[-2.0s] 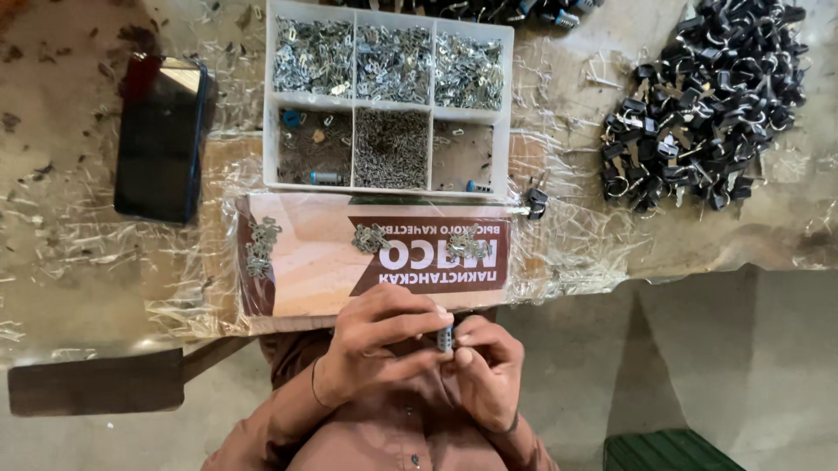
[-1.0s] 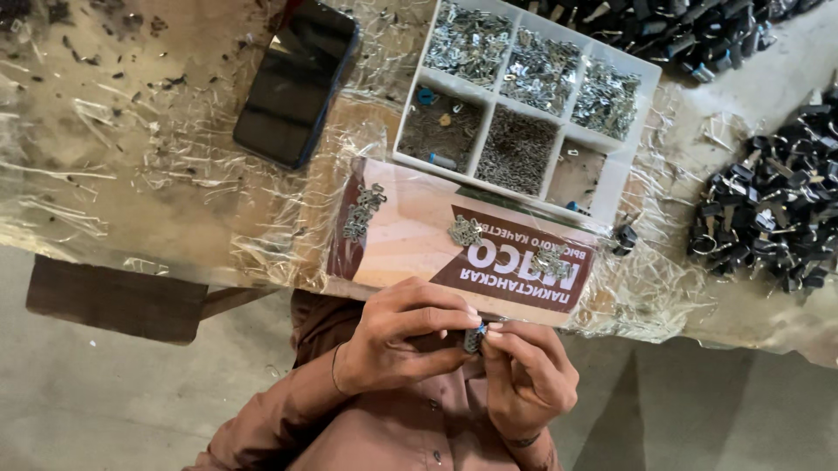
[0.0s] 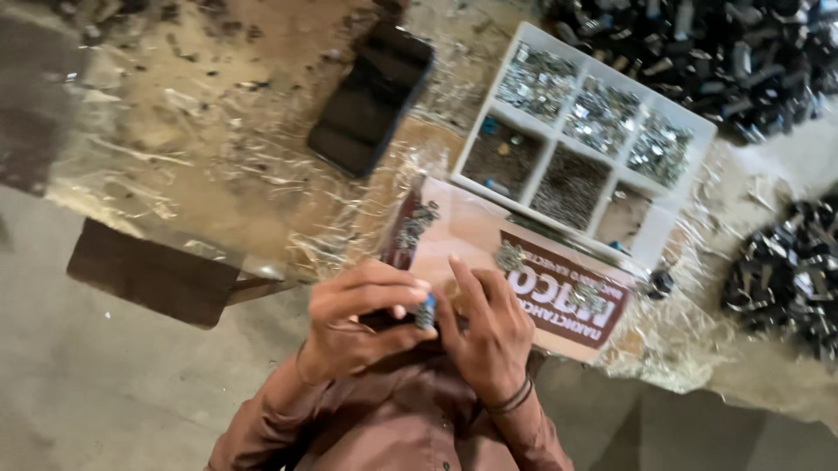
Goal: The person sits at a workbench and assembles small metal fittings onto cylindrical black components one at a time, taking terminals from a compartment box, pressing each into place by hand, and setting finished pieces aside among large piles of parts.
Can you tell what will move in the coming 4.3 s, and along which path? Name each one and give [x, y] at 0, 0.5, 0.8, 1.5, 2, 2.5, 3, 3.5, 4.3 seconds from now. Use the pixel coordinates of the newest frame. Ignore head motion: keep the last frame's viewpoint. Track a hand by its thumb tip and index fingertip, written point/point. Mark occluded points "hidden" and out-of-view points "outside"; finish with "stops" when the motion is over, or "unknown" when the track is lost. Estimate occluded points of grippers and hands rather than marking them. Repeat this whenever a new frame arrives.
small metal lock cylinder with blue end: [426, 311] [439, 313] [475, 337] [484, 339] [444, 325] [429, 307] [475, 354] [493, 356] [496, 363]
left hand: [428, 332]/[419, 296] [441, 333]/[434, 298] [466, 356]/[474, 314] [475, 353]/[488, 323] [444, 348]/[442, 308] [434, 326]/[426, 289] [477, 373]/[485, 332] [484, 376]/[494, 334] [486, 378]/[500, 346]
right hand: [438, 298]/[459, 259] [495, 336]/[487, 324] [510, 337]/[518, 339] [498, 352]/[504, 340] [458, 293]/[469, 281] [472, 326]/[486, 295] [480, 376]/[488, 367] [524, 351]/[535, 344] [502, 368]/[513, 347]

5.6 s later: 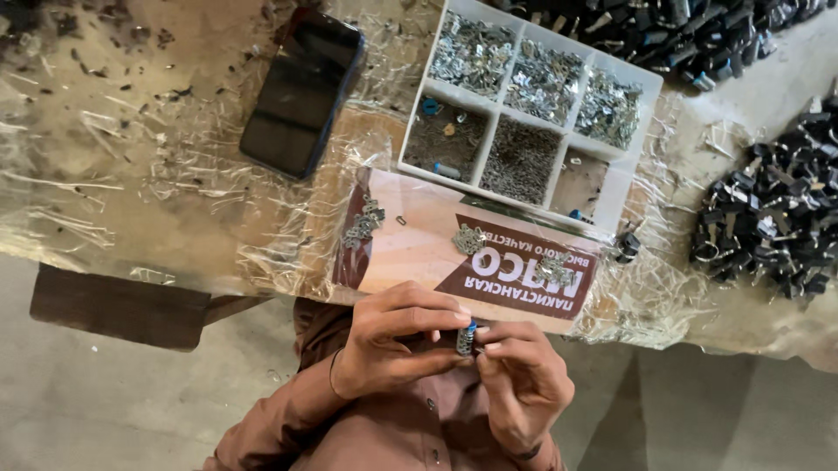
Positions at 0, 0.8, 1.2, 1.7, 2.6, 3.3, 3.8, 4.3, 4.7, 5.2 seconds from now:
small metal lock cylinder with blue end: [466, 338] [409, 311] [390, 303] [441, 330] [450, 326] [366, 299] [430, 324] [466, 335] [465, 331] [482, 323]
left hand: [458, 360]/[463, 319] [415, 333]/[402, 292] [400, 321]/[382, 282] [433, 351]/[435, 310] [439, 344]/[440, 310] [377, 316]/[355, 280] [435, 346]/[429, 304] [456, 358]/[461, 316] [457, 348]/[462, 312] [465, 325]/[483, 309]
right hand: [485, 352]/[491, 344] [429, 293]/[436, 258] [463, 325]/[451, 302] [456, 344]/[465, 339] [464, 338]/[471, 321] [411, 289]/[434, 242] [476, 324]/[484, 322] [473, 336]/[481, 334] [491, 343]/[499, 314] [601, 279]/[627, 276]

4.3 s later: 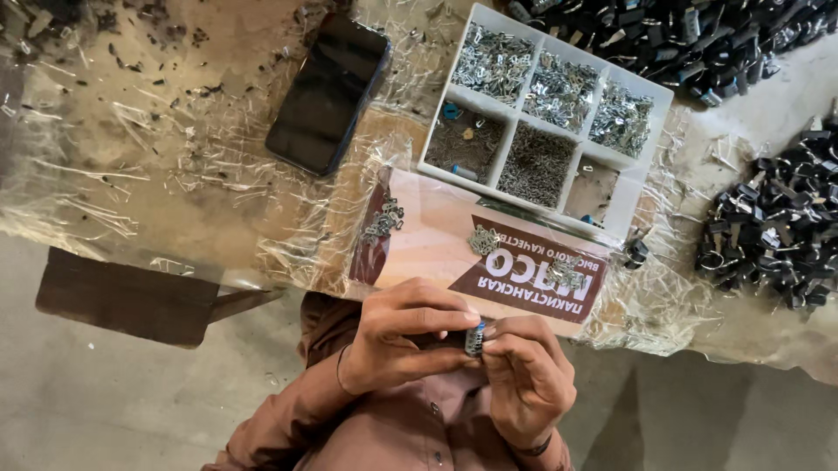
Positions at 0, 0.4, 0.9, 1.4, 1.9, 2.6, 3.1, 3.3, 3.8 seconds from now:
small metal lock cylinder with blue end: [475, 338] [473, 334] [491, 326] [492, 313] [485, 319] [470, 330] [470, 323] [472, 318] hidden
key with black plastic head: [635, 253] [635, 253] [635, 253] [642, 264] [540, 335] [502, 331] [502, 327] [505, 316] hidden
left hand: [464, 360]/[472, 318] [465, 350]/[473, 314] [473, 329]/[492, 313] [479, 316]/[493, 302] [479, 327]/[488, 306] [456, 337]/[466, 318] [468, 336]/[463, 311] [466, 332]/[472, 308] [404, 289]/[412, 282]
right hand: [481, 339]/[490, 337] [498, 347]/[506, 319] [607, 288]/[631, 286] [625, 259]/[649, 255] [520, 332]/[532, 318] [493, 333]/[496, 311] [494, 331]/[504, 309] [497, 326]/[506, 312] [591, 260]/[567, 242]

